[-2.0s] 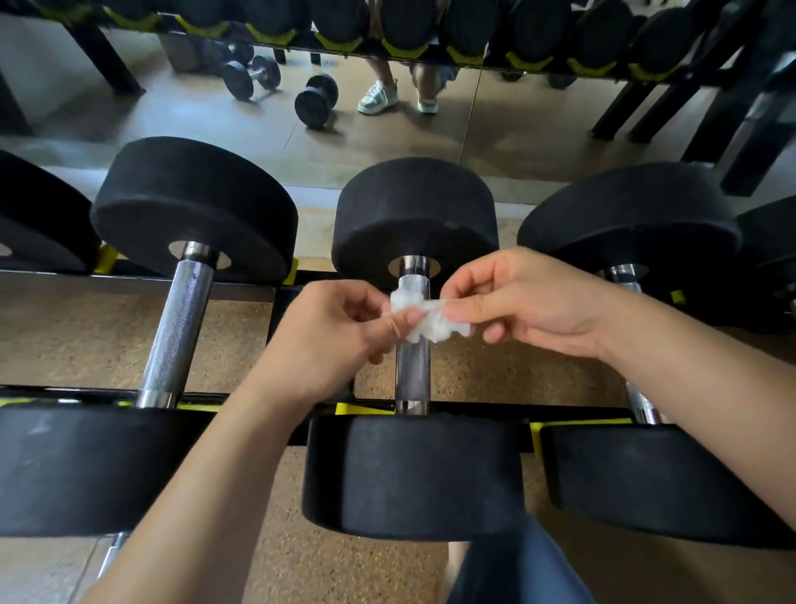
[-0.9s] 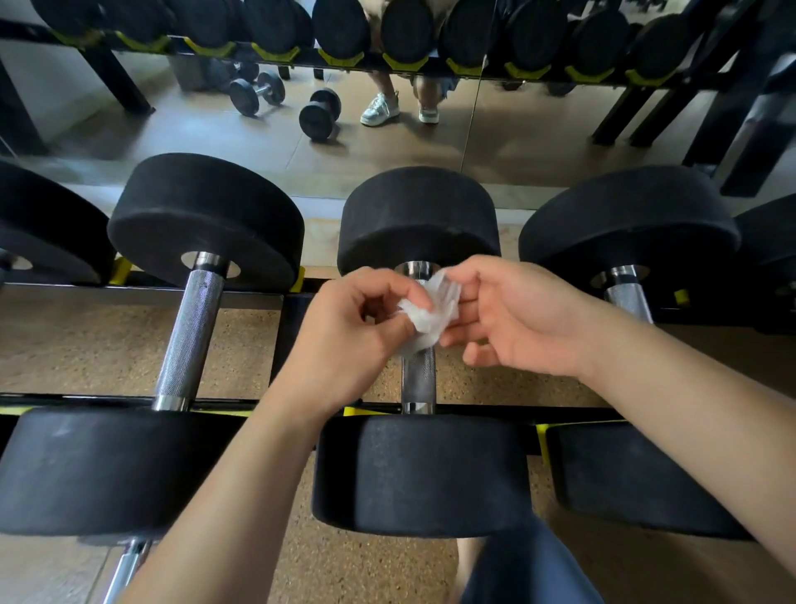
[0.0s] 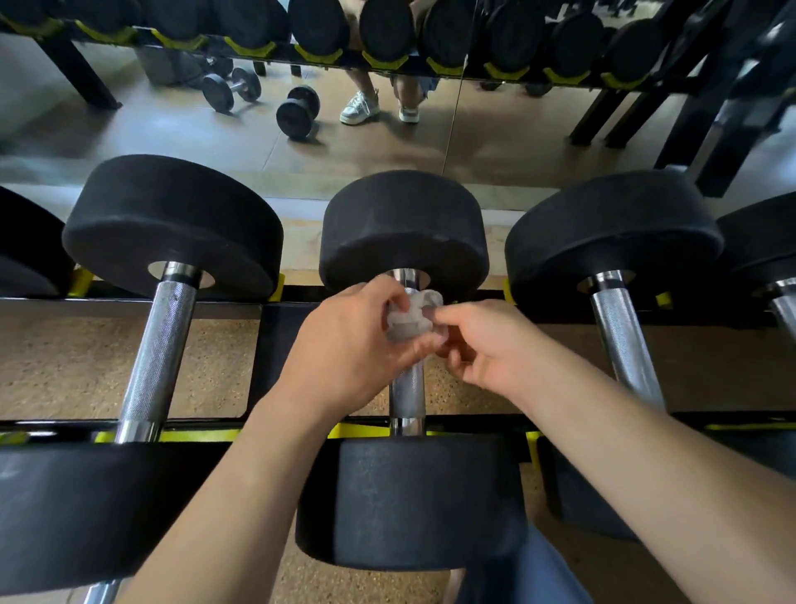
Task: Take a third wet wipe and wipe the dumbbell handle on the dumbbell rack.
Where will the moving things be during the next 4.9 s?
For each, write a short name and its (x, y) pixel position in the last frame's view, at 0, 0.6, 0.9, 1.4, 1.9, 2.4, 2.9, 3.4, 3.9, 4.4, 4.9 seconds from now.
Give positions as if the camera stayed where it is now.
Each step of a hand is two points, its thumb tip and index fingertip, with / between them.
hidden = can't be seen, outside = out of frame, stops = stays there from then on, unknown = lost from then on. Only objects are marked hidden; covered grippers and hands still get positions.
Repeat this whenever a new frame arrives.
white wet wipe: (413, 316) (436, 372) (429, 353) (421, 383) (412, 391) (425, 424) (419, 334) (386, 321) (381, 284) (418, 287) (402, 320)
left hand: (444, 334)/(414, 311) (438, 376)/(444, 378) (432, 337)/(441, 341) (407, 408)/(438, 389) (402, 435)/(409, 381) (430, 410)/(425, 417) (383, 346)/(399, 333) (361, 361)/(367, 335) (381, 324)/(389, 281) (390, 298)/(407, 281) (420, 317)/(417, 306)
right hand: (424, 319)/(427, 321) (455, 314)/(426, 302) (447, 343)/(425, 331) (426, 387)/(434, 384) (426, 402)/(432, 398) (423, 432)/(437, 383) (410, 323)/(402, 309) (390, 321)/(393, 329) (394, 293)/(392, 291) (426, 312)/(419, 297) (412, 327)/(402, 322)

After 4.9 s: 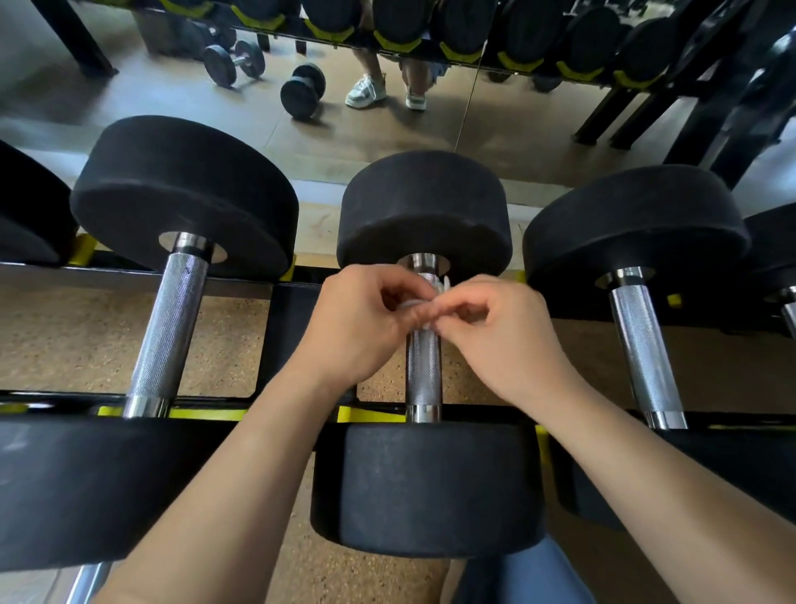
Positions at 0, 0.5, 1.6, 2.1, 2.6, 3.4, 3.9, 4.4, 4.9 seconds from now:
white wet wipe: (423, 306) (427, 266) (472, 407) (410, 413) (400, 373) (432, 383) (448, 288) (423, 272) (430, 288)
left hand: (441, 304)/(439, 293) (430, 278)/(420, 279) (463, 405)/(462, 407) (442, 407)/(447, 403) (399, 378)/(401, 368) (426, 384)/(446, 382) (431, 284)/(443, 282) (403, 300)/(444, 284) (427, 296)/(441, 259)
right hand: (432, 314)/(423, 308) (428, 284)/(429, 285) (480, 383)/(483, 395) (457, 405)/(457, 404) (437, 333)/(440, 337) (462, 316)/(443, 314) (464, 295)/(438, 286) (430, 255)/(432, 252) (443, 271)/(435, 305)

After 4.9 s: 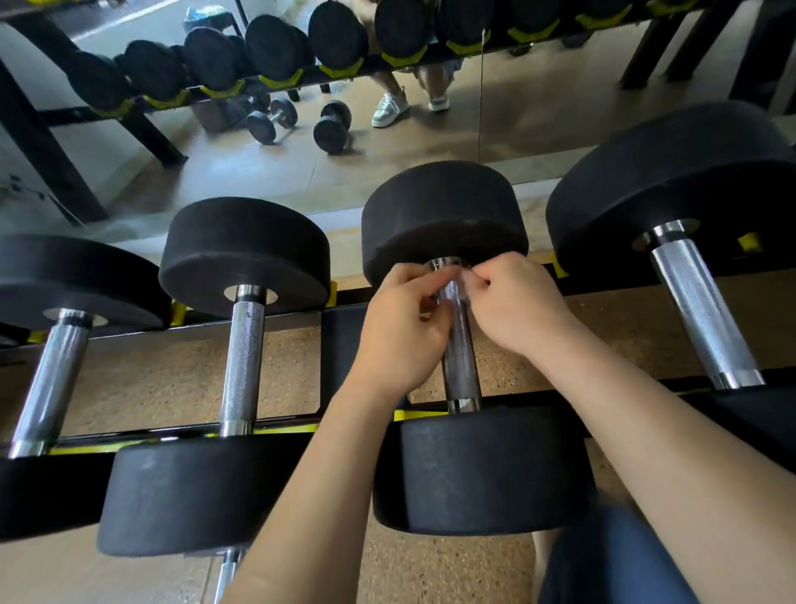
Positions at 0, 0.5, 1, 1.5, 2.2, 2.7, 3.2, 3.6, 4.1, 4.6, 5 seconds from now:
white wet wipe: (450, 289) (460, 283) (462, 276) (456, 276) (444, 315) (441, 328) (437, 314) (447, 323) (449, 331) (463, 383) (449, 387)
left hand: (447, 297)/(455, 259) (449, 288)/(457, 255) (433, 283)/(448, 253) (446, 280)/(451, 271) (425, 299)/(440, 279) (431, 318)/(449, 303) (477, 389)/(428, 411) (473, 388)/(424, 414) (465, 397)/(442, 410) (447, 365)/(442, 376) (445, 369)/(449, 366)
right hand: (461, 270)/(460, 303) (466, 289)/(463, 276) (466, 274)/(456, 275) (459, 277)/(449, 266) (444, 310)/(434, 316) (444, 314)/(435, 324) (438, 301)/(433, 314) (433, 312)/(436, 318) (445, 314)/(444, 324) (466, 366)/(459, 382) (468, 379)/(447, 388)

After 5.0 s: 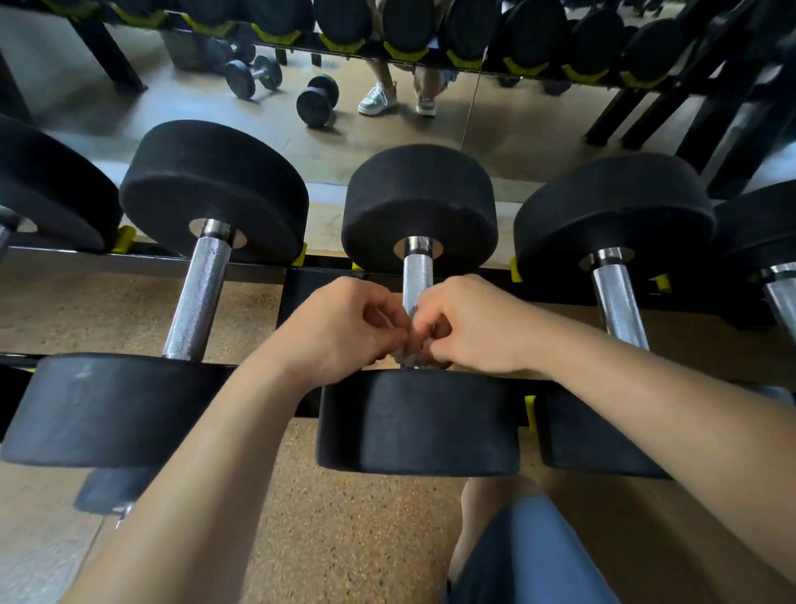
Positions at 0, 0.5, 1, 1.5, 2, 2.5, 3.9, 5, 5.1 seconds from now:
white wet wipe: (408, 352) (436, 365) (452, 282) (452, 326) (380, 193) (273, 224) (236, 268) (224, 271) (223, 280)
left hand: (408, 335)/(413, 332) (431, 365)/(447, 362) (446, 257)/(431, 276) (450, 316)/(446, 326) (409, 194)/(382, 191) (242, 215)/(226, 221) (156, 214)/(132, 231) (189, 260)/(189, 247) (209, 268)/(196, 270)
right hand: (426, 349)/(405, 354) (471, 308)/(449, 301) (480, 317)/(457, 290) (468, 303)/(448, 266) (392, 179)/(367, 205) (326, 178)/(309, 208) (304, 201)/(277, 224) (229, 250)/(215, 242) (239, 263)/(222, 246)

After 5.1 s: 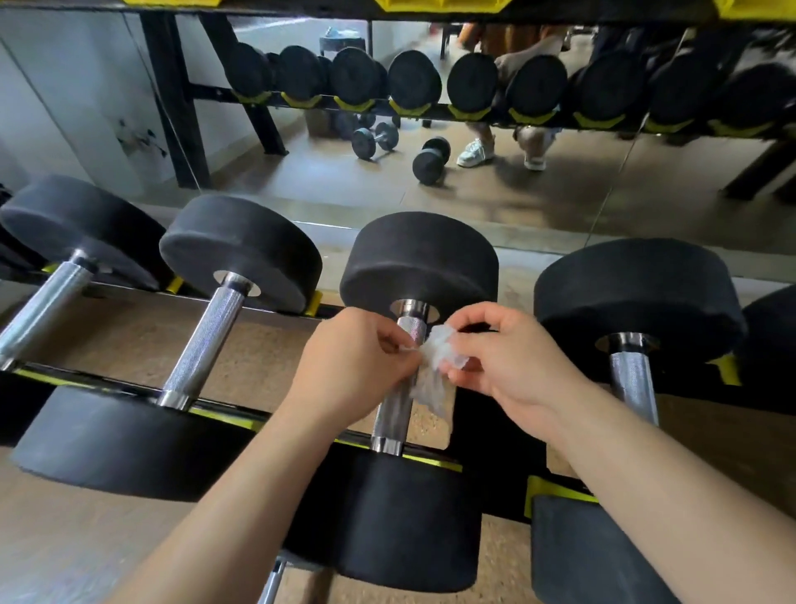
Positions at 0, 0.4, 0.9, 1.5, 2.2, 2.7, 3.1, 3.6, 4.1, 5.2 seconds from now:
white wet wipe: (435, 366) (411, 335) (417, 377) (416, 348) (416, 370) (418, 336) (414, 335) (425, 335) (431, 319) (399, 339)
left hand: (420, 352)/(415, 356) (402, 348)/(404, 370) (415, 355)/(404, 358) (412, 349)/(418, 336) (411, 350)/(413, 348) (414, 320)/(398, 333) (403, 332)/(414, 328) (414, 299)/(393, 321) (427, 341)/(417, 322) (391, 349)/(432, 328)
right hand: (447, 348)/(438, 333) (422, 321)/(415, 312) (420, 344)/(407, 341) (421, 334)/(418, 330) (417, 338)/(416, 336) (418, 314)/(425, 303) (420, 325)/(417, 311) (437, 341)/(415, 322) (458, 345)/(422, 333) (407, 324)/(404, 328)

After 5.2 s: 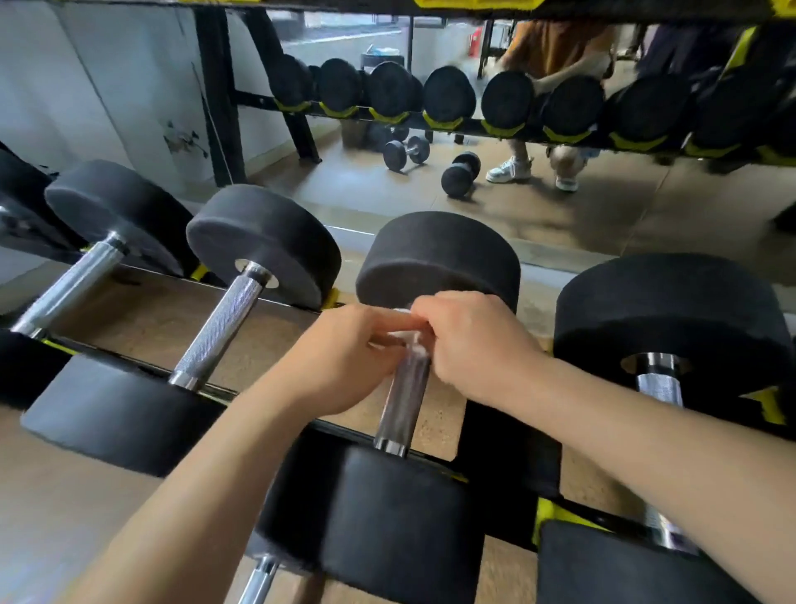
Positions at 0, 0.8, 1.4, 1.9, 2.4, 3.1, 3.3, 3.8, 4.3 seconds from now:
white wet wipe: (410, 339) (383, 359) (359, 410) (373, 422) (380, 368) (389, 369) (368, 393) (394, 369) (418, 316)
left hand: (401, 348)/(445, 330) (462, 536)/(304, 439) (451, 471)/(257, 404) (451, 479)/(267, 413) (441, 469)/(279, 396) (406, 438)/(311, 415) (413, 445)/(314, 414) (384, 419)/(362, 402) (401, 343)/(411, 334)
right hand: (419, 324)/(416, 329) (394, 353)/(382, 363) (398, 401)/(376, 407) (394, 429)/(381, 450) (394, 346)/(387, 362) (388, 334)/(376, 350) (377, 387)/(375, 397) (408, 345)/(392, 373) (445, 322)/(429, 308)

